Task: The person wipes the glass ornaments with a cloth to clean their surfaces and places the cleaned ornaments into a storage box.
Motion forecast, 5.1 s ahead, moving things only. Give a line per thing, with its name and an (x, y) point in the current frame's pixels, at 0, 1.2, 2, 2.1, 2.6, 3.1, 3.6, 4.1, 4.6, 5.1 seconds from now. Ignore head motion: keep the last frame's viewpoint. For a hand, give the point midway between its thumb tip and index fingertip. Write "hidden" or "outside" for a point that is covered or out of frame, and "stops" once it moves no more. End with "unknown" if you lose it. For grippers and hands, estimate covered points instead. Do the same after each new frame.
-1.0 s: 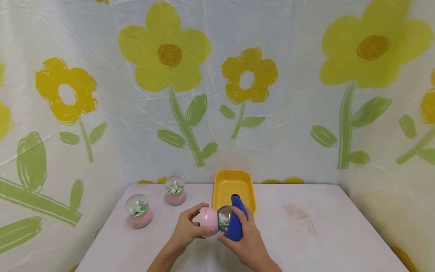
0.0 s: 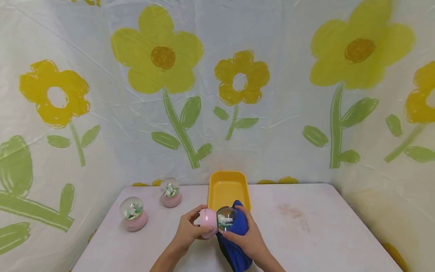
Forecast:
glass snow globe with pink base: (217, 221) (216, 218) (214, 224) (214, 223) (218, 217) (213, 226) (215, 232) (216, 224) (215, 235) (217, 237)
blue cleaning cloth: (237, 236) (234, 230) (237, 228) (238, 228) (237, 225) (225, 225) (239, 235) (237, 241) (227, 235) (239, 242)
left hand: (218, 217) (215, 213) (216, 218) (216, 216) (218, 213) (218, 227) (216, 224) (216, 219) (219, 233) (219, 227)
right hand: (237, 218) (235, 215) (230, 222) (234, 219) (234, 218) (222, 237) (233, 225) (235, 222) (221, 244) (234, 228)

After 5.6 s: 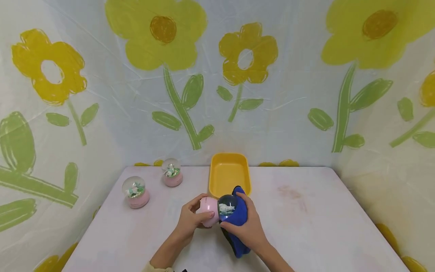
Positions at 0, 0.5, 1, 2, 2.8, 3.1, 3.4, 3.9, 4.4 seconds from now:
glass snow globe with pink base: (218, 209) (216, 205) (216, 202) (218, 208) (216, 198) (217, 199) (212, 205) (211, 212) (209, 207)
blue cleaning cloth: (237, 221) (228, 204) (237, 212) (240, 215) (239, 205) (238, 207) (232, 208) (225, 207) (243, 197)
left hand: (219, 203) (219, 202) (218, 196) (220, 202) (221, 197) (223, 199) (224, 204) (226, 210) (212, 205)
right hand: (236, 207) (225, 212) (238, 195) (234, 205) (241, 196) (239, 198) (229, 207) (221, 214) (244, 192)

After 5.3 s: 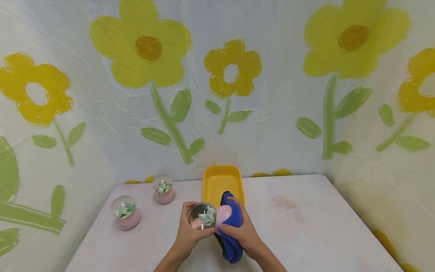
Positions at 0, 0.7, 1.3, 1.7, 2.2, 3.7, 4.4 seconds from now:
glass snow globe with pink base: (211, 216) (209, 227) (208, 223) (206, 223) (206, 220) (215, 218) (208, 222)
blue cleaning cloth: (232, 226) (230, 225) (230, 222) (228, 221) (227, 213) (238, 220) (227, 220)
right hand: (232, 210) (226, 218) (226, 214) (224, 215) (223, 216) (233, 215) (222, 227)

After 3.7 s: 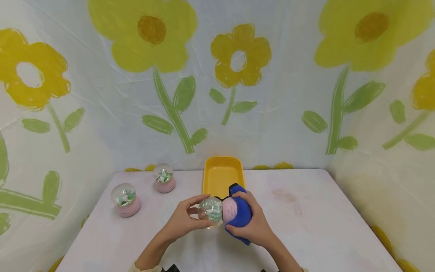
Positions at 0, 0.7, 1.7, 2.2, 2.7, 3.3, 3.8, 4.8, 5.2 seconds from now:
glass snow globe with pink base: (217, 211) (211, 214) (212, 217) (215, 211) (211, 214) (214, 217) (210, 221) (212, 217) (208, 222)
blue cleaning cloth: (241, 213) (230, 213) (232, 215) (237, 224) (232, 213) (236, 228) (231, 220) (233, 220) (229, 221)
left hand: (218, 207) (216, 211) (217, 211) (220, 212) (216, 209) (220, 218) (214, 211) stops
right hand: (236, 208) (224, 220) (227, 221) (234, 204) (226, 214) (232, 209) (225, 221) (228, 212) (225, 224)

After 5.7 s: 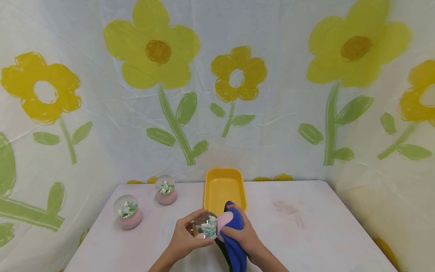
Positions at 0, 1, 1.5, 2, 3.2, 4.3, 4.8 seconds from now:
glass snow globe with pink base: (213, 225) (215, 227) (211, 231) (214, 225) (214, 230) (212, 234) (215, 229)
blue cleaning cloth: (235, 237) (236, 237) (231, 229) (236, 238) (236, 237) (231, 230) (238, 238)
right hand: (232, 216) (233, 216) (226, 233) (232, 219) (230, 225) (227, 233) (232, 226)

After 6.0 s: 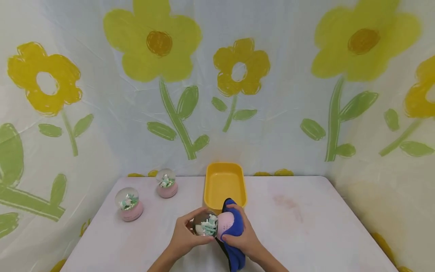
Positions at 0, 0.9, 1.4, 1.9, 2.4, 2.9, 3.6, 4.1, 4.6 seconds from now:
glass snow globe with pink base: (213, 224) (216, 227) (211, 229) (217, 224) (213, 225) (216, 224) (216, 220) (217, 219) (217, 211)
blue cleaning cloth: (235, 234) (238, 240) (232, 228) (238, 236) (234, 225) (236, 237) (236, 237) (235, 236) (234, 230)
left hand: (217, 220) (220, 224) (217, 216) (219, 220) (217, 217) (221, 221) (219, 211) (219, 210) (220, 204)
right hand: (232, 217) (235, 215) (227, 232) (236, 211) (229, 226) (235, 215) (238, 211) (238, 209) (239, 206)

